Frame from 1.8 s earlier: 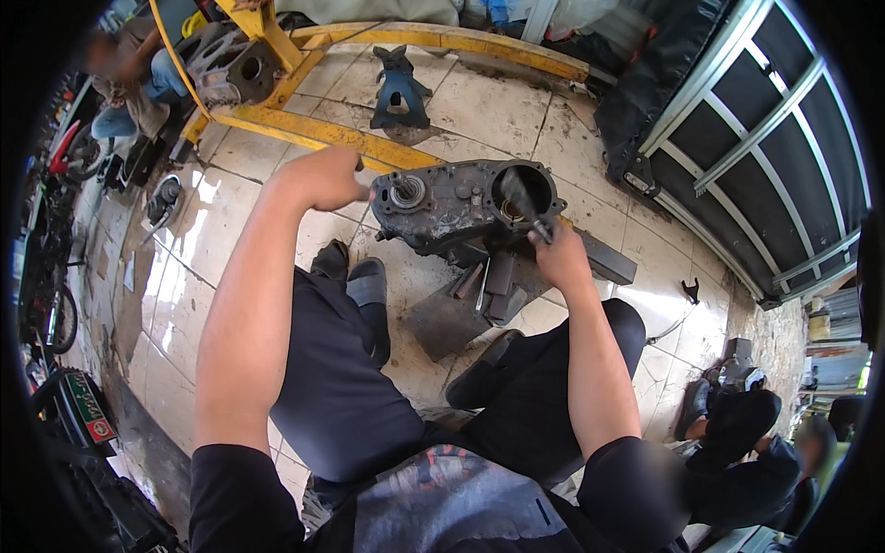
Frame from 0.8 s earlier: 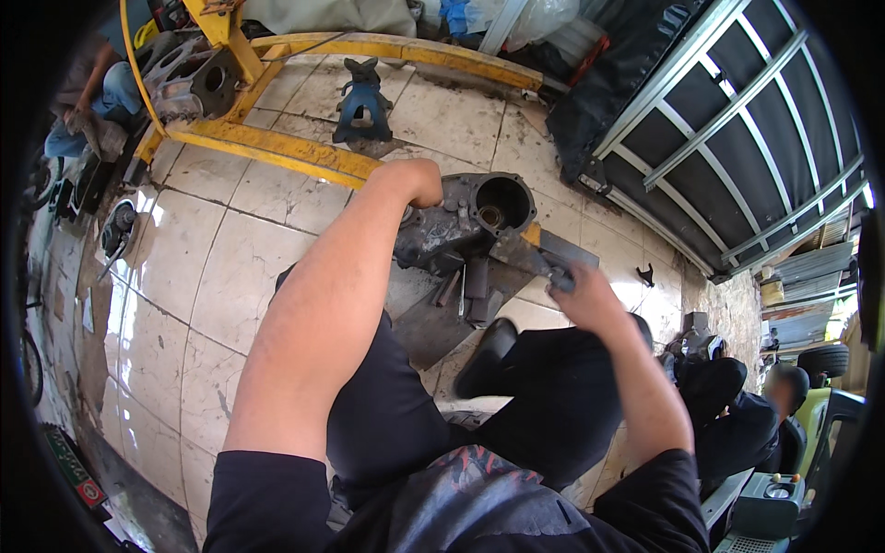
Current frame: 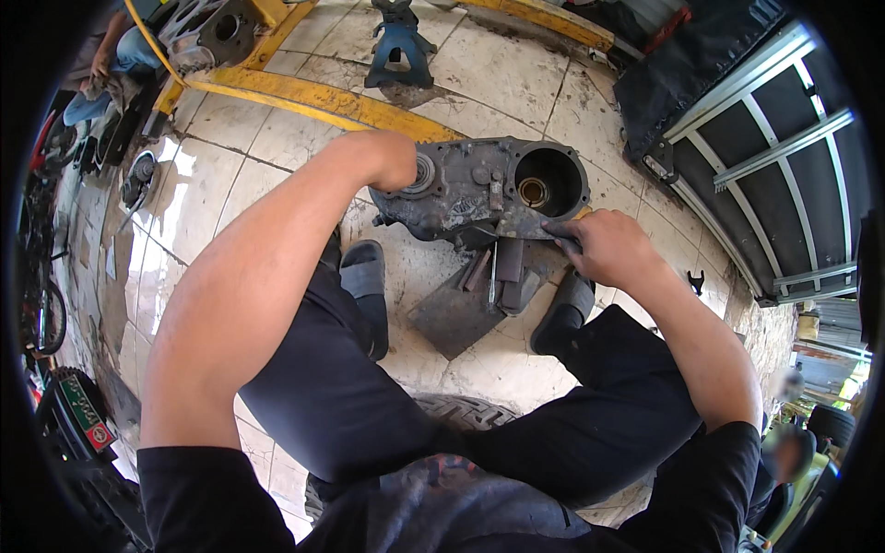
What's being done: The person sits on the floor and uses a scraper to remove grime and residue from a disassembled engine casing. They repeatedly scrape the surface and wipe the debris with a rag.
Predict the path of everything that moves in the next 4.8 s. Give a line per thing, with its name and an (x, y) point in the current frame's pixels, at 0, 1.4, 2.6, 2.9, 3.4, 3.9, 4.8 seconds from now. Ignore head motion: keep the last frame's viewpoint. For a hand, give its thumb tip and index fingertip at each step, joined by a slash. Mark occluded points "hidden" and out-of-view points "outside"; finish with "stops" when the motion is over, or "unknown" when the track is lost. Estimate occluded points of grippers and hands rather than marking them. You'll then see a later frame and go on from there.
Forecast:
metal scraper with dark handle: (548, 228) (532, 233) (530, 233) (533, 232) (528, 232) (529, 233) (518, 231)
left hand: (413, 177)/(389, 171) (426, 165)/(400, 169) stops
right hand: (575, 245)/(562, 230) (560, 254)/(548, 236) (558, 251)/(543, 237) (563, 248)/(551, 235) (558, 251)/(548, 237) (558, 251)/(545, 236) (546, 252)/(549, 241)

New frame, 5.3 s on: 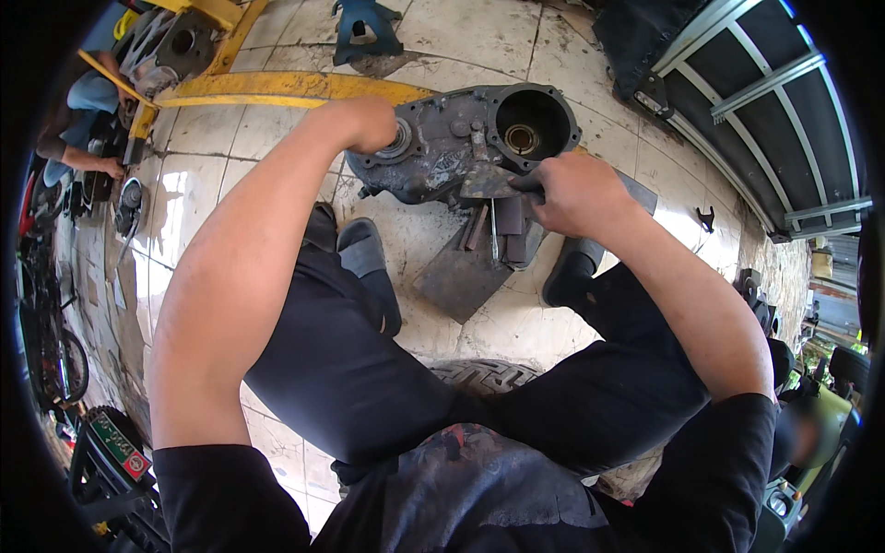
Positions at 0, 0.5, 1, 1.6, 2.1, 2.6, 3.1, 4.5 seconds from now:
left hand: (400, 133)/(369, 138) (399, 133)/(368, 137) (399, 132)/(369, 139) (382, 136)/(369, 139) (400, 134)/(374, 139) (386, 132)/(384, 132) (390, 130)/(376, 134) (404, 128)/(380, 134)
right hand: (543, 200)/(539, 187) (542, 199)/(550, 190) (540, 205)/(533, 192) (554, 200)/(548, 190) (552, 209)/(532, 193) (542, 219)/(528, 198) (507, 234)/(507, 198) (530, 219)/(523, 195)

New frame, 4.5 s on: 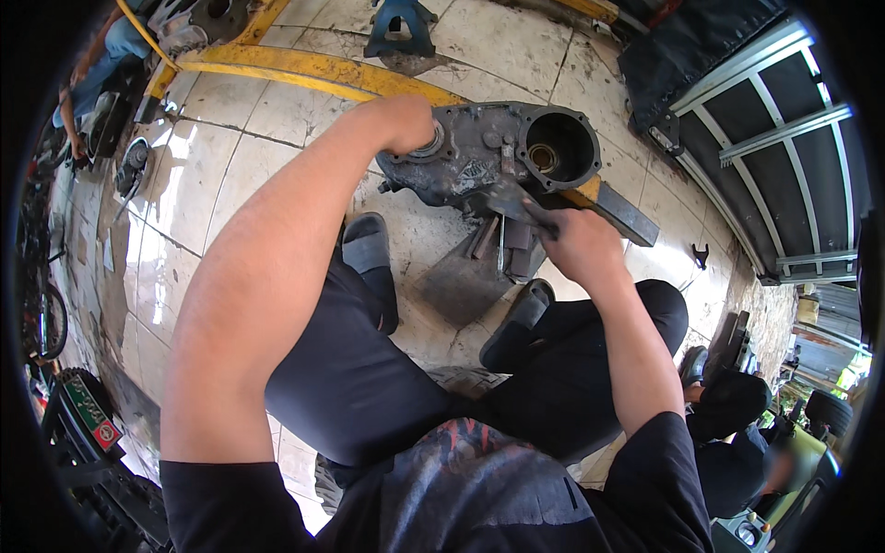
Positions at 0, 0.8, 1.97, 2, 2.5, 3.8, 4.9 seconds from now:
metal scraper with dark handle: (527, 209) (539, 200) (541, 190) (545, 188) (534, 197) (517, 196) (515, 202)
right hand: (544, 235)/(539, 212) (564, 210)/(572, 203) (561, 209)/(566, 209) (571, 205)/(575, 206) (565, 210)/(569, 209) (544, 203)/(551, 200) (540, 210)/(546, 205)

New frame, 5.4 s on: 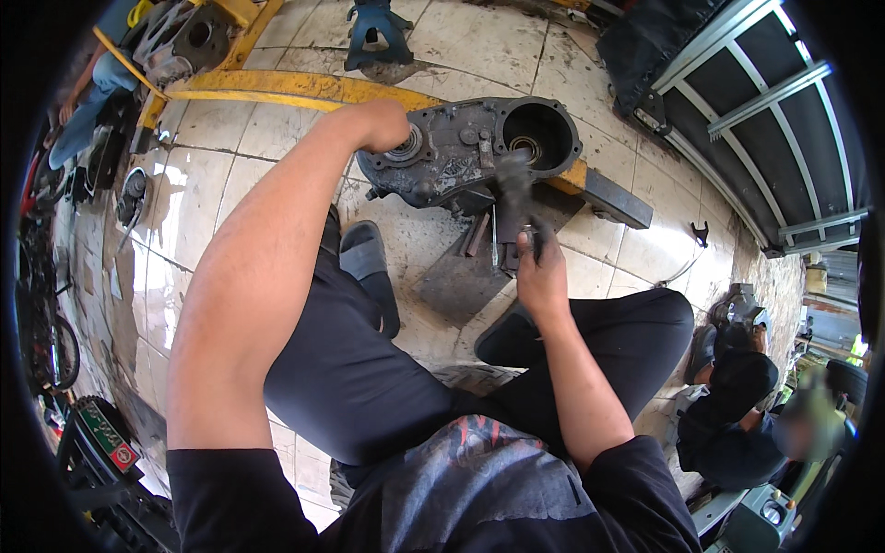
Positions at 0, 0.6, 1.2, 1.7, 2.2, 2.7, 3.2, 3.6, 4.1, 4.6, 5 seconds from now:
metal scraper with dark handle: (524, 205) (521, 222) (513, 223) (476, 222) (515, 217) (483, 223) (537, 209) (545, 195) (549, 178) (525, 190) (513, 194)
right hand: (526, 231)/(536, 216) (501, 242)/(517, 231) (489, 244)/(498, 243) (471, 250)/(486, 240) (517, 232)/(526, 221) (489, 256)/(501, 234) (552, 226)/(559, 208) (570, 211)/(562, 191) (577, 191)/(570, 174) (543, 198)/(534, 185) (527, 196)/(526, 181)

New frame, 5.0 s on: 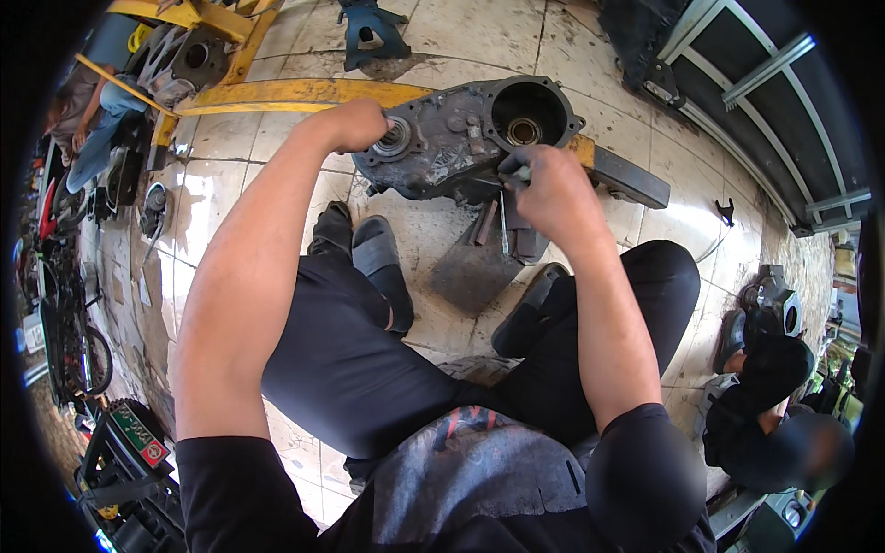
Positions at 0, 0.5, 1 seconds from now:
metal scraper with dark handle: (503, 178) (495, 150) (501, 150)
right hand: (519, 179)/(516, 163) (493, 123)/(501, 118) (520, 117)/(531, 113)

